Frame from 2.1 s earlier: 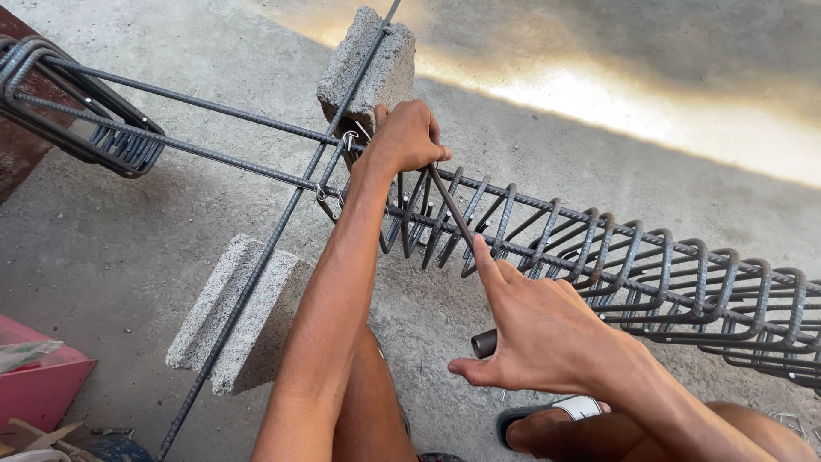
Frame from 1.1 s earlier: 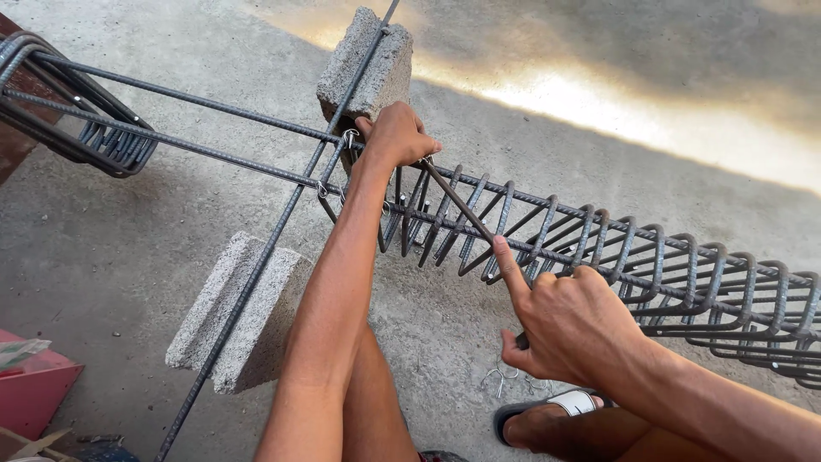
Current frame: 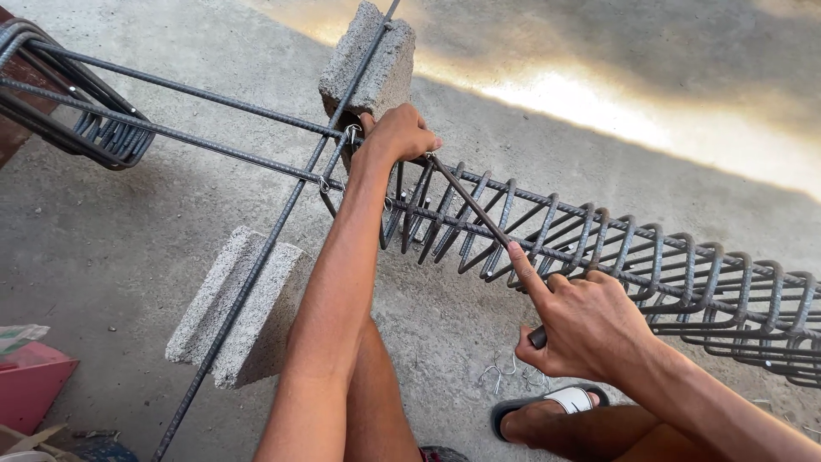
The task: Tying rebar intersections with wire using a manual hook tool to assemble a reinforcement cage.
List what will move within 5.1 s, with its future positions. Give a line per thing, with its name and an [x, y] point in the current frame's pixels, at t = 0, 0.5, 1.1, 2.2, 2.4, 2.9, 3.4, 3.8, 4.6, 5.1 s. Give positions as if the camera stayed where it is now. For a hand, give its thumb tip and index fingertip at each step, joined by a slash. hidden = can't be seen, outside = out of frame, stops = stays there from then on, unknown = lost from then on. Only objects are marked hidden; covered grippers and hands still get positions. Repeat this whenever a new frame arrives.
metal rebar tying hook with T-handle: [495, 232] [491, 236] [515, 231] [503, 233] [491, 238] [475, 240] [485, 239] [518, 209] [505, 235] [497, 238]
right hand: [525, 331]/[519, 242] [516, 341]/[515, 249] [560, 296]/[525, 237] [538, 318]/[534, 238] [507, 326]/[522, 249] [494, 337]/[503, 259] [507, 336]/[515, 252] [547, 306]/[547, 227] [535, 315]/[532, 246] [526, 330]/[523, 254]

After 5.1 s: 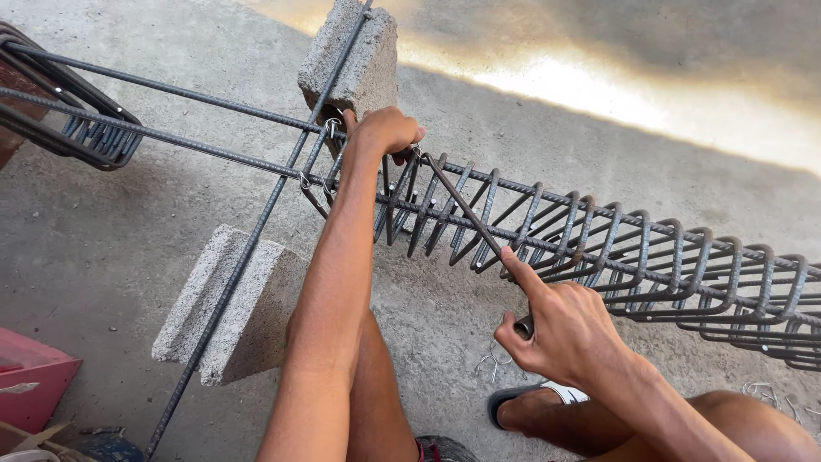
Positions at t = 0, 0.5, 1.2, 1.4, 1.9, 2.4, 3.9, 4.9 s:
metal rebar tying hook with T-handle: [482, 230] [493, 214] [446, 186] [454, 179] [442, 194] [450, 192] hidden [781, 161]
left hand: [420, 129]/[403, 151] [434, 127]/[402, 150] [409, 190]/[396, 210] [411, 187]/[400, 207] [408, 181]/[396, 198] [410, 188]/[396, 194] [501, 372]/[503, 374] [472, 391]/[477, 384]
right hand: [513, 322]/[509, 246] [522, 303]/[521, 232] [448, 195]/[446, 195] [452, 187]/[446, 189] [457, 190]/[450, 197] [464, 187]/[465, 201] unknown

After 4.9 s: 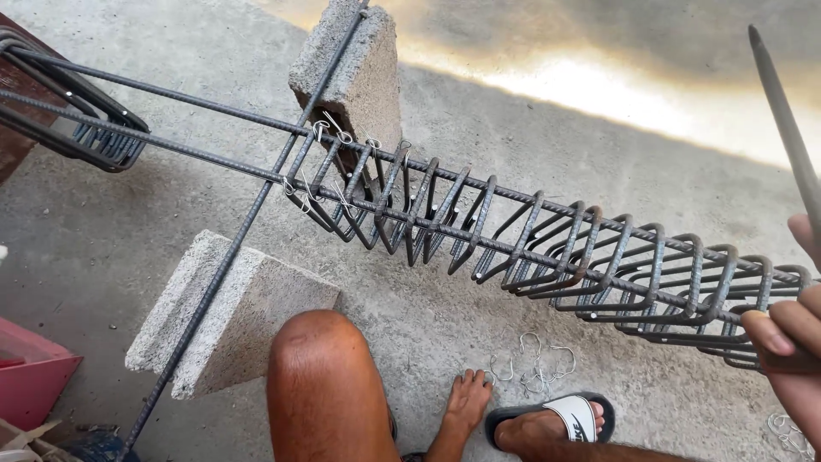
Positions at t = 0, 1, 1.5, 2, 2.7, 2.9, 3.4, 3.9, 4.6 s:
metal rebar tying hook with T-handle: [798, 160] [815, 247] [820, 254] [800, 230] [669, 261] [616, 247] [531, 249] [512, 282] [558, 242]
silver tie wire: hidden hidden hidden hidden [514, 295] [523, 285] [503, 301] [501, 309] [525, 298]
left hand: [479, 395]/[483, 388] [473, 385]/[481, 377] [469, 390]/[474, 388] [471, 390]/[481, 389] [509, 261]/[526, 259] [529, 249]/[540, 249] [514, 261]/[518, 240] [502, 282]/[514, 287] [515, 290]/[494, 338]
right hand: outside/[807, 222] outside/[800, 237] outside/[801, 230] outside/[793, 207] [637, 340]/[658, 328] [590, 309]/[578, 290] [518, 308]/[526, 291] [513, 323]/[504, 317] [550, 287]/[543, 328]

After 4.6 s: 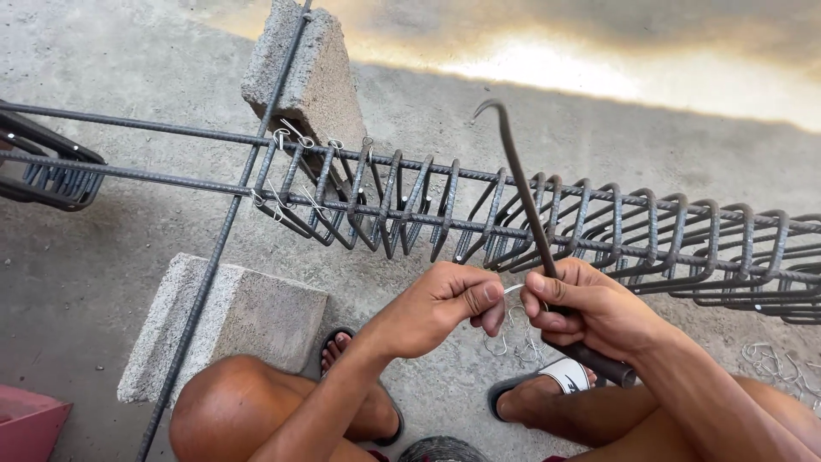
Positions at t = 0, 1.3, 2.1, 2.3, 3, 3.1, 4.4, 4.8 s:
metal rebar tying hook with T-handle: [536, 228] [536, 227] [544, 209] [505, 207] [487, 211] [487, 219] [488, 239] [489, 228]
silver tie wire: [513, 289] [512, 280] [524, 264] [495, 254] [489, 247] [489, 252] [481, 263] [480, 255]
left hand: [503, 284]/[489, 334] [492, 287]/[485, 335] [510, 268]/[481, 304] [491, 247]/[474, 292] [479, 240]/[454, 271] [481, 248]/[452, 282] [467, 268]/[444, 297] [459, 254]/[441, 288]
right hand: [536, 273]/[536, 314] [536, 264]/[541, 296] [545, 256]/[543, 285] [509, 240]/[515, 273] [497, 235]/[514, 273] [493, 240]/[517, 275] [494, 260]/[513, 285] [485, 246]/[505, 283]

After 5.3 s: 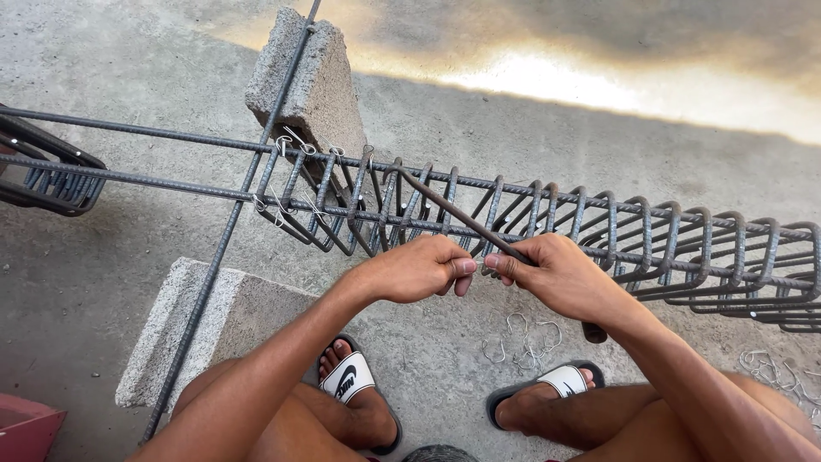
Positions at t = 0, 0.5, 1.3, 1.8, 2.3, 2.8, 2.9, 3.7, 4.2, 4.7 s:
metal rebar tying hook with T-handle: [489, 236] [491, 242] [507, 225] [508, 225] [496, 231] [489, 245] [489, 245] [494, 250] [502, 242] [501, 228]
silver tie wire: [480, 263] [488, 266] [494, 249] [494, 245] [489, 253] [486, 258] [489, 260] [496, 261] stops
left hand: [466, 265]/[453, 299] [474, 270]/[462, 302] [479, 254]/[454, 277] [479, 250]/[462, 276] [468, 258]/[460, 281] [463, 261]/[455, 278] [472, 259]/[458, 278] [495, 272]/[478, 268] [494, 266]/[478, 267] [497, 249]/[485, 252]
right hand: [491, 260]/[515, 292] [495, 265]/[514, 293] [512, 249]/[531, 285] [507, 247]/[523, 283] [506, 258]/[504, 272] [499, 270]/[502, 283] [503, 273]/[510, 291] [503, 276]/[534, 307] [507, 275]/[540, 307] [504, 259]/[544, 294]

